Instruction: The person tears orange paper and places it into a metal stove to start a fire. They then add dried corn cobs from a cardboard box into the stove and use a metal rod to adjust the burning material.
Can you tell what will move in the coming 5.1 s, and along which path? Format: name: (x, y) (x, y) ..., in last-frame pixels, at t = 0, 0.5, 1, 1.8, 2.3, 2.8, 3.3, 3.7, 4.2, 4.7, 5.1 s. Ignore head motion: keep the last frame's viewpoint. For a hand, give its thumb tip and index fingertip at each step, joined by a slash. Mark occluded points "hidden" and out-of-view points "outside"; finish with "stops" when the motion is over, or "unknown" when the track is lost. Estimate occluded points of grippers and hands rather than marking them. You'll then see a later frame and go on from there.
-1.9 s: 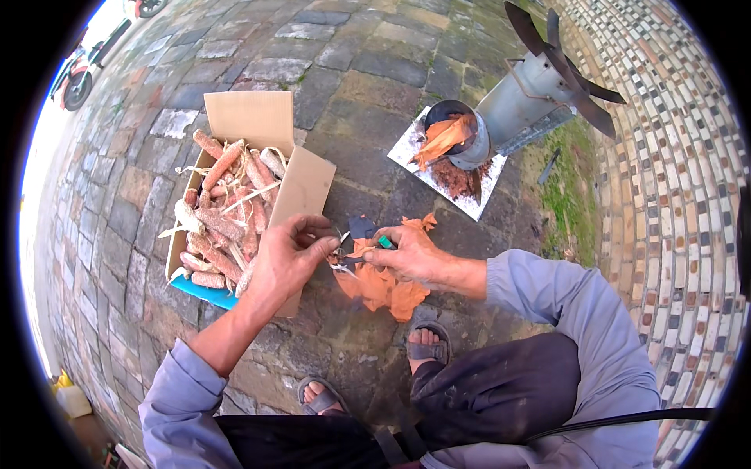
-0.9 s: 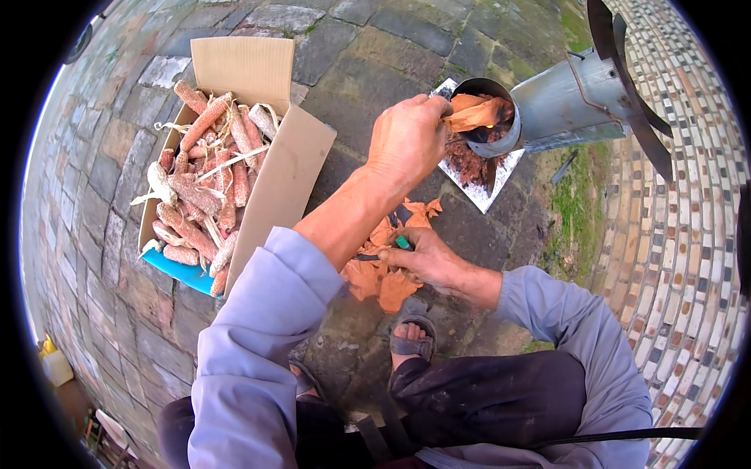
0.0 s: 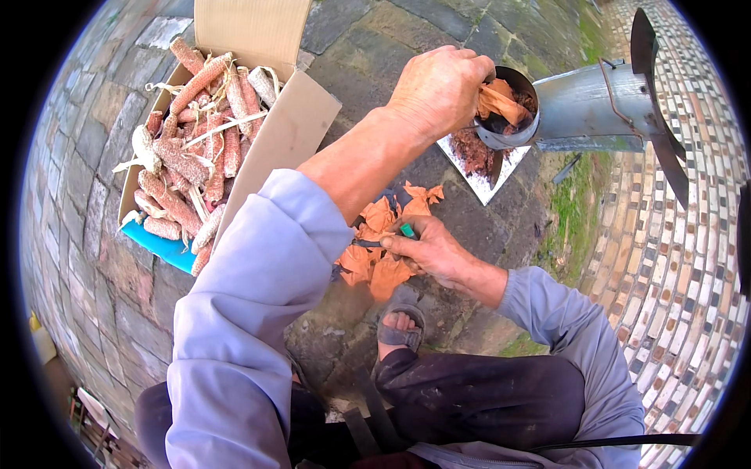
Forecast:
green lighter: (407, 231) (412, 231) (417, 229) (434, 203) (469, 181) (450, 215) (447, 225) (432, 225) (410, 230) (394, 229) (378, 205)
crumpled orange paper wad: (500, 102) (509, 109) (503, 108) (501, 107) (501, 107) (501, 107) (523, 111) (493, 104) stops
small orange and black paper scrap: (368, 243) (389, 238) (380, 240) (402, 204) (435, 166) (519, 94) hidden hidden hidden hidden hidden
thick pinkish corn cob: (182, 161) (182, 161) (182, 161) (182, 161) (182, 161) (182, 161) (182, 161) (182, 161) (182, 161) (177, 176) (150, 136)
left hand: (474, 85)/(483, 74) (477, 101)/(488, 92) (473, 107)/(477, 77) (385, 217)/(386, 196) (407, 159)/(407, 151) (498, 88)/(494, 79) (514, 118)/(515, 94) (165, 112)/(180, 76) (158, 186)/(183, 130) (156, 193)/(172, 144) (147, 157)/(150, 102)
right hand: (383, 240)/(387, 242) (387, 241)/(390, 243) (392, 238)/(396, 239) (412, 207)/(413, 208) (447, 179)/(446, 186) (429, 216)/(431, 223) (428, 227)/(434, 230) (412, 234)/(416, 234) (388, 241)/(395, 238) (370, 242)/(379, 240) (346, 224)/(358, 217)

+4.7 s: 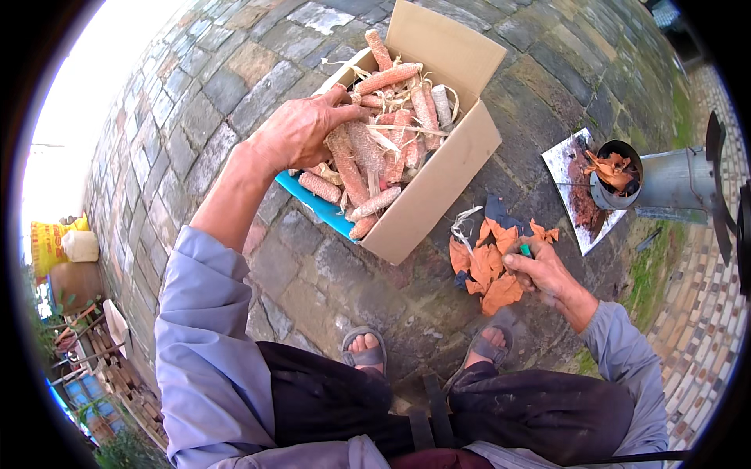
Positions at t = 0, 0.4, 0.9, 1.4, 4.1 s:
green lighter: (526, 251) (527, 227) (546, 186) (692, 228) hidden
thick pinkish corn cob: (366, 147) (382, 101) (484, 155) (635, 174) hidden
pale corn cob with husk: (341, 107) (340, 105) (418, 159) (451, 195) (725, 192)
left hand: (323, 154)/(355, 119) (349, 118)/(368, 74) (431, 180)/(447, 129) (463, 209)/(494, 155) (509, 200)/(502, 172)
right hand: (506, 256)/(510, 257) (502, 234)/(506, 233) (509, 192)/(516, 159) (674, 223)/(687, 197) unknown

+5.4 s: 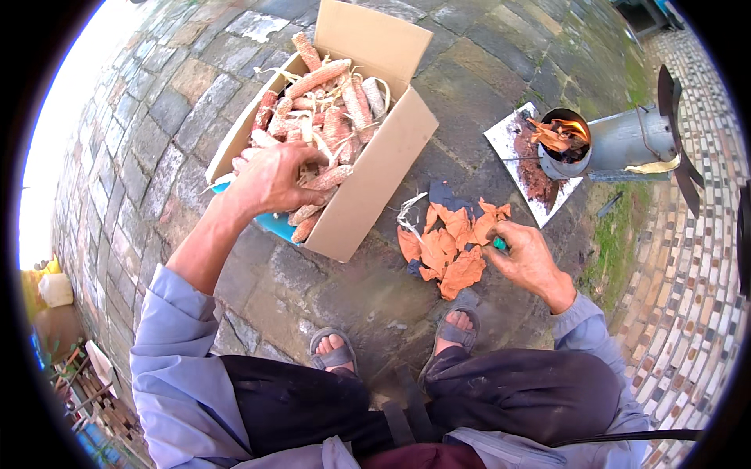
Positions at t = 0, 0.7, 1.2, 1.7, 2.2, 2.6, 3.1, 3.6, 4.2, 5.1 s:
green lighter: (499, 244) (488, 233) (693, 218) hidden (695, 125) (711, 153) (492, 261) (583, 144) (479, 240) (465, 223)
long reddish corn cob: (327, 178) (418, 152) (604, 149) (696, 132) (673, 118) hidden hidden hidden hidden hidden
white corn husk strip: hidden (396, 76) (452, 107) (398, 94) (404, 104) (406, 105) (488, 203) (567, 153) (548, 159) (548, 159)
left hand: (319, 199)/(317, 159) (402, 123)/(382, 111) (437, 172)/(414, 148) (407, 156)/(392, 146) (409, 156)/(398, 152) (416, 157)/(406, 153) (453, 262)/(450, 246) (423, 234)/(426, 215) (393, 225)/(397, 212) (404, 236)/(402, 225)
right hand: (486, 250)/(491, 238) (456, 248)/(472, 207) (672, 201)/(671, 176) (722, 143)/(724, 139) (683, 123)/(690, 113) (691, 144)/(696, 132) (483, 260)/(471, 224) (580, 150)/(587, 142) (468, 244)/(481, 226) (452, 230)/(466, 217)

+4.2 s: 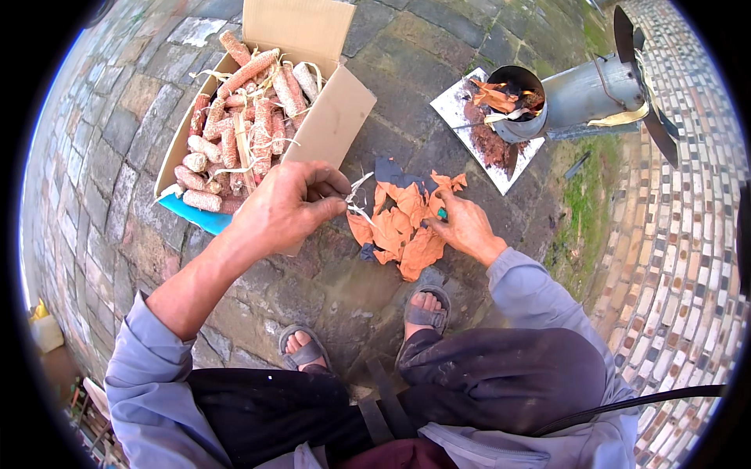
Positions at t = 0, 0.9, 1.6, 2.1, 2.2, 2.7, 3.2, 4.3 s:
green lighter: (442, 215) (427, 198) (418, 226) (430, 224) (432, 223) (425, 228) (470, 209) (465, 225)
bunch of torn orange paper: (401, 229) (399, 227) (377, 233) (382, 242) (379, 237) (362, 232) (387, 235) (408, 224)
orange and black paper piece: hidden hidden hidden hidden hidden hidden (441, 185) (506, 99)
left hand: (338, 208)/(341, 194) (352, 218)/(351, 207) (378, 189)/(383, 191) (399, 240)/(387, 218) (393, 235)/(378, 225) (369, 188)/(356, 214) (397, 198)/(382, 189) (473, 95)/(468, 99)
right hand: (432, 220)/(444, 200) (413, 207)/(427, 192) (383, 231)/(381, 222) (398, 220)/(395, 217) (399, 219)/(395, 214) (393, 237)/(388, 224) (443, 202)/(440, 202) (440, 221)/(440, 224)

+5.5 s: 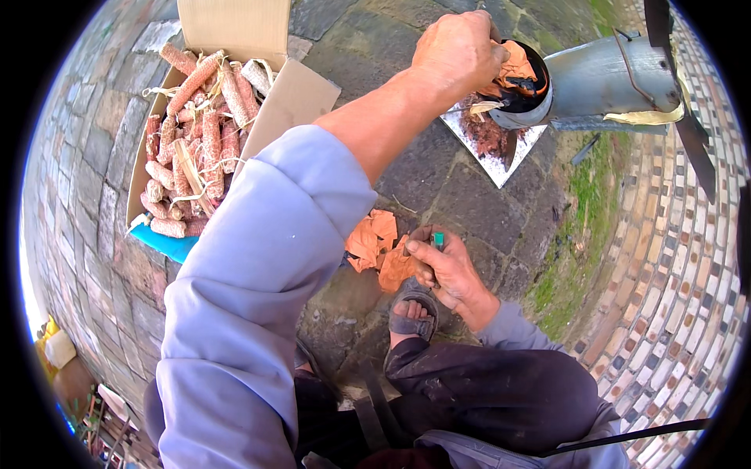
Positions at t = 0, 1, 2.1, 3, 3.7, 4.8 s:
green lighter: (439, 240) (431, 247) (425, 231) (459, 219) (476, 215) (500, 203)
orange and black paper strip: hidden hidden (384, 223) (416, 209) (427, 212) (430, 205)
left hand: (502, 54)/(488, 43) (487, 67)/(472, 43) (394, 200)/(388, 189) (418, 257)/(403, 183) (401, 233)/(405, 202) (412, 213)/(403, 197)
right hand: (410, 242)/(413, 240) (404, 255)/(408, 249) (388, 247)/(401, 210) (427, 210)/(426, 199) (437, 212)/(442, 205) (470, 195)/(471, 195)

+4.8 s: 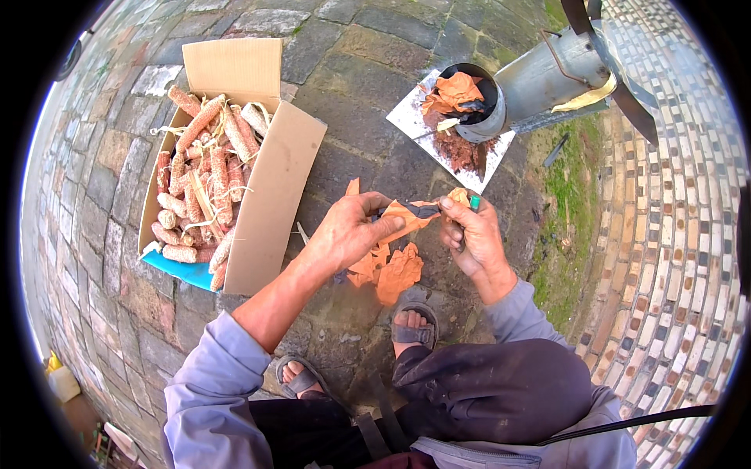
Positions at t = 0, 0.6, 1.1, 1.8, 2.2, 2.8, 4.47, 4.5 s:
green lighter: (474, 204) (484, 199) (479, 196) (455, 206) (470, 206) (449, 222) (462, 207) (459, 209)
orange and black paper strip: (413, 215) (418, 200) (418, 206) (410, 220) (409, 212) (400, 222) (360, 137) (356, 129)
left hand: (398, 223)/(389, 212) (393, 220)/(383, 202) (396, 215)/(385, 207) (397, 222)/(383, 215) (387, 215)/(382, 220) (390, 216)/(389, 221) (356, 150)/(343, 136) (356, 142)/(343, 130)
right hand: (446, 201)/(448, 201) (466, 186)/(461, 190) (467, 183)/(459, 190) (443, 197)/(437, 197) (440, 201)/(451, 178) (412, 246)/(421, 206) (426, 212)/(438, 186) (425, 214)/(435, 188)

